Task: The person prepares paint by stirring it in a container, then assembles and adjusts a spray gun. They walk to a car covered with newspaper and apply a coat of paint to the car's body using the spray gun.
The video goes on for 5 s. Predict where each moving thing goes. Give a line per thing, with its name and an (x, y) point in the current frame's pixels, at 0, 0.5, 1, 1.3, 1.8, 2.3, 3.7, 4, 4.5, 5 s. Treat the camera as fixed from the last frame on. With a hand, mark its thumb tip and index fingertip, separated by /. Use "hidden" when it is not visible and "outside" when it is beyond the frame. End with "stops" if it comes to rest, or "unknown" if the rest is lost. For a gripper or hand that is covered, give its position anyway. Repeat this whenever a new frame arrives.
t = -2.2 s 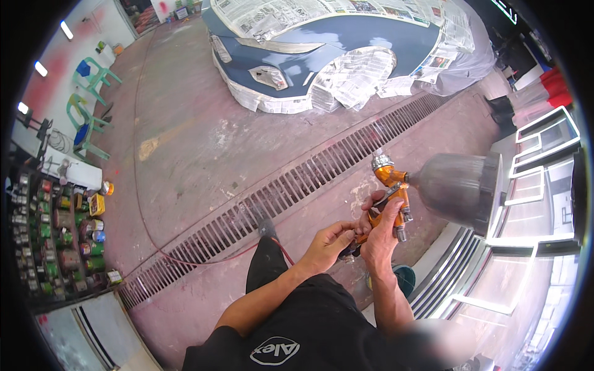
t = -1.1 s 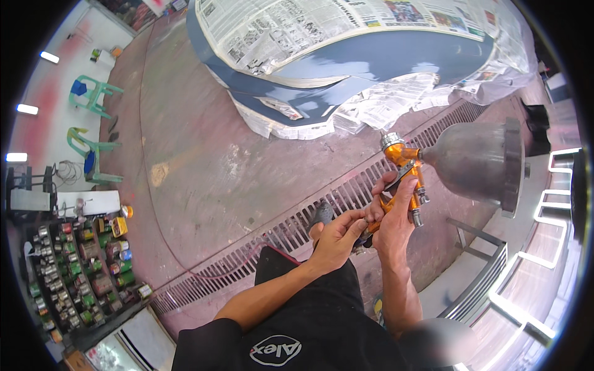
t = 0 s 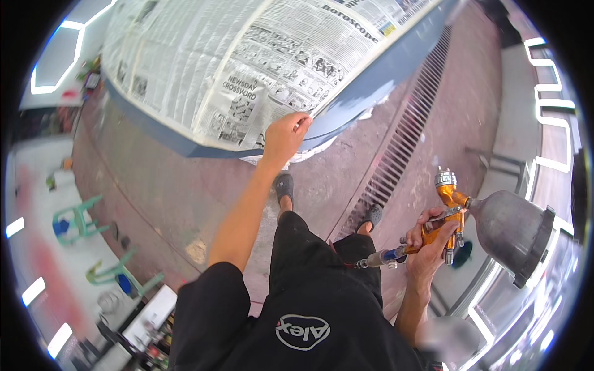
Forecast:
orange spray gun with grey paint cup and red air hose: (459, 204) (406, 246) (322, 209) (289, 189) (268, 158) (271, 152) (258, 153) (263, 142) (274, 151) (267, 143)
left hand: (310, 121)/(306, 118) (308, 107)/(304, 106) (266, 235)/(277, 238) (241, 233)/(256, 234) (221, 205)/(234, 209) (219, 196)/(235, 196) (195, 190)/(204, 191) (196, 189)/(206, 191) (226, 192)/(238, 201) (214, 186)/(227, 191)
right hand: (459, 224)/(433, 212) (397, 263)/(378, 243) (293, 221)/(287, 220) (258, 193)/(262, 200) (238, 155)/(242, 169) (242, 145)/(245, 161) (241, 148)/(246, 164) (246, 137)/(251, 155) (247, 140)/(252, 158) (254, 139)/(253, 157)

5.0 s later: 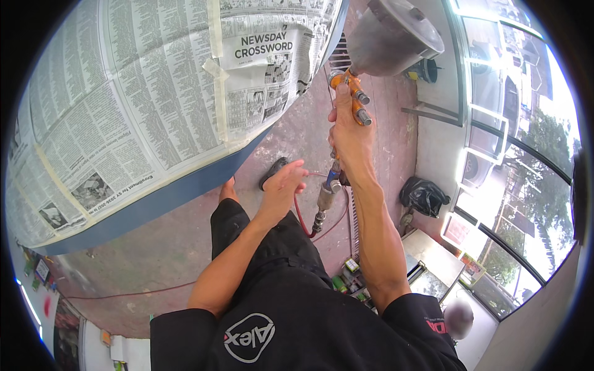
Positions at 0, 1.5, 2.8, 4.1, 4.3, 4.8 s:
orange spray gun with grey paint cup and red air hose: (352, 82) (365, 50) (347, 80) (350, 73) (369, 49) (371, 86)
left hand: (299, 170)/(303, 163) (262, 192)/(268, 188) unknown
right hand: (341, 87)/(333, 106) (356, 53)/(349, 75) (335, 85)/(330, 104) (339, 75)/(334, 95) (358, 53)/(350, 71) (359, 93)/(349, 102)

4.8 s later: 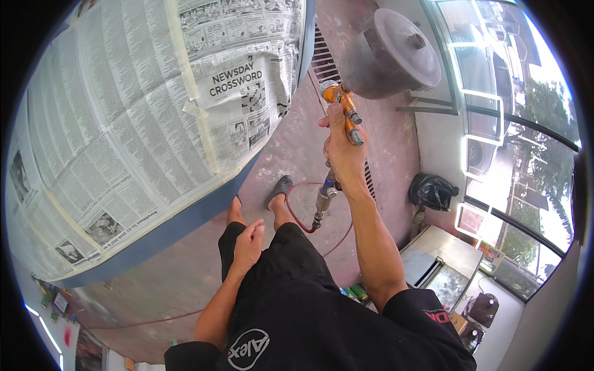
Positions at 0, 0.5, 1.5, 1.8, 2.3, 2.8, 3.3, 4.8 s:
orange spray gun with grey paint cup and red air hose: (344, 96) (358, 139) (358, 141) (343, 127) (347, 114) (360, 103) (364, 94) (373, 68)
left hand: (261, 227)/(261, 222) (293, 217)/(294, 209) (350, 187)/(349, 182) (346, 168)/(342, 161) (314, 216)/(302, 210) (310, 227)/(300, 222) (307, 226)/(299, 222) (305, 221)/(298, 218)
right hand: (332, 107)/(327, 117) (360, 148)/(339, 148) (372, 149)/(353, 158) (359, 134)/(342, 141) (352, 123)/(338, 133) (363, 112)/(345, 119) (369, 102)/(352, 111) (378, 75)/(361, 87)

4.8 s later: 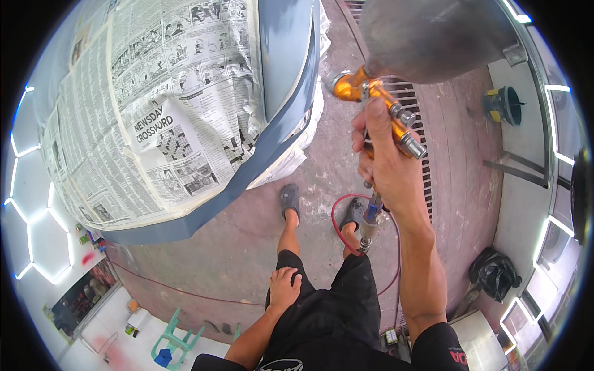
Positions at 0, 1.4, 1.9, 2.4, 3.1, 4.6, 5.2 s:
orange spray gun with grey paint cup and red air hose: (371, 87) (322, 40) (349, 36) (365, 110) (389, 125) (320, 146) (347, 112)
left hand: (300, 277)/(296, 270) (297, 272)/(294, 265) (297, 272)/(293, 266) (299, 274)/(296, 268) (345, 275)/(324, 248) (371, 255)/(347, 253) (371, 248)/(347, 246)
right hand: (372, 101)/(354, 127) (312, 48)/(319, 92) (334, 52)/(334, 91) (371, 127)/(349, 145) (393, 137)/(368, 146) (333, 157)/(312, 161) (359, 121)/(342, 128)

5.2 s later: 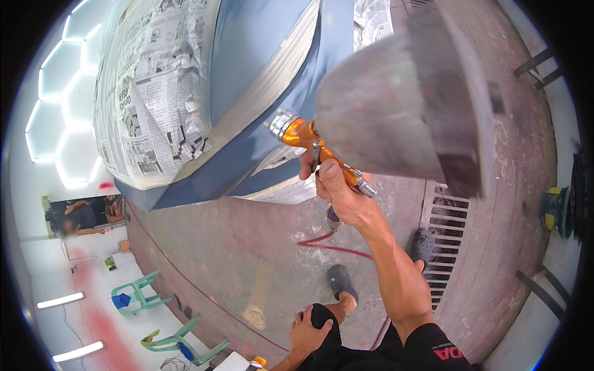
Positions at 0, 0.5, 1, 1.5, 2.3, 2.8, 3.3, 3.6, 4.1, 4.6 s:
orange spray gun with grey paint cup and red air hose: (317, 139) (386, 77) (391, 29) (388, 59) (449, 4) (445, 26) (416, 5) outside outside outside
left hand: (331, 322)/(309, 306) (343, 323)/(319, 310) (356, 333)/(331, 321) (384, 346)/(356, 335) (446, 282)/(431, 267) (475, 114)/(475, 112) (469, 92)/(462, 91) (458, 201)/(431, 202) (457, 276)/(429, 274) (450, 282)/(424, 280)
right hand: (324, 155)/(311, 162) (393, 89)/(358, 109) (400, 35)/(380, 66) (396, 74)/(383, 102) (460, 4)/(437, 36) (455, 3)/(436, 34) outside/(421, 14) outside/(401, 3) outside/(375, 16) outside/(384, 22)

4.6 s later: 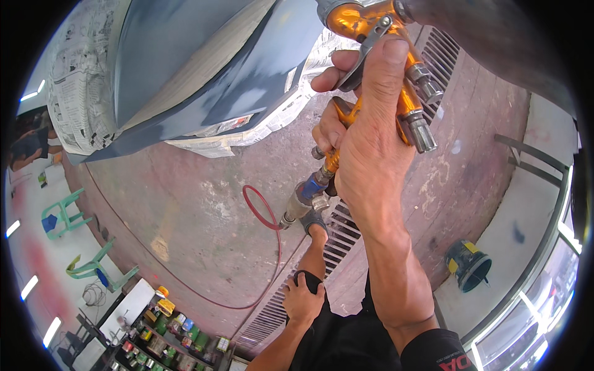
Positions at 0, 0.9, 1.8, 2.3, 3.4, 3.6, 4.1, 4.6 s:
orange spray gun with grey paint cup and red air hose: (388, 22) (363, 28) (336, 42) (397, 3) outside outside (469, 11) (402, 2)
left hand: (321, 286)/(300, 274) (324, 286)/(304, 275) (324, 286)/(305, 276) (325, 286)/(307, 277) (333, 281)/(314, 275) stops
right hand: (392, 41)/(333, 67) (378, 51)/(321, 76) (349, 57)/(305, 92) (417, 17)/(363, 59) (461, 7)/(402, 48) (453, 0)/(406, 44) (477, 17)/(444, 35) (431, 13)/(383, 55)

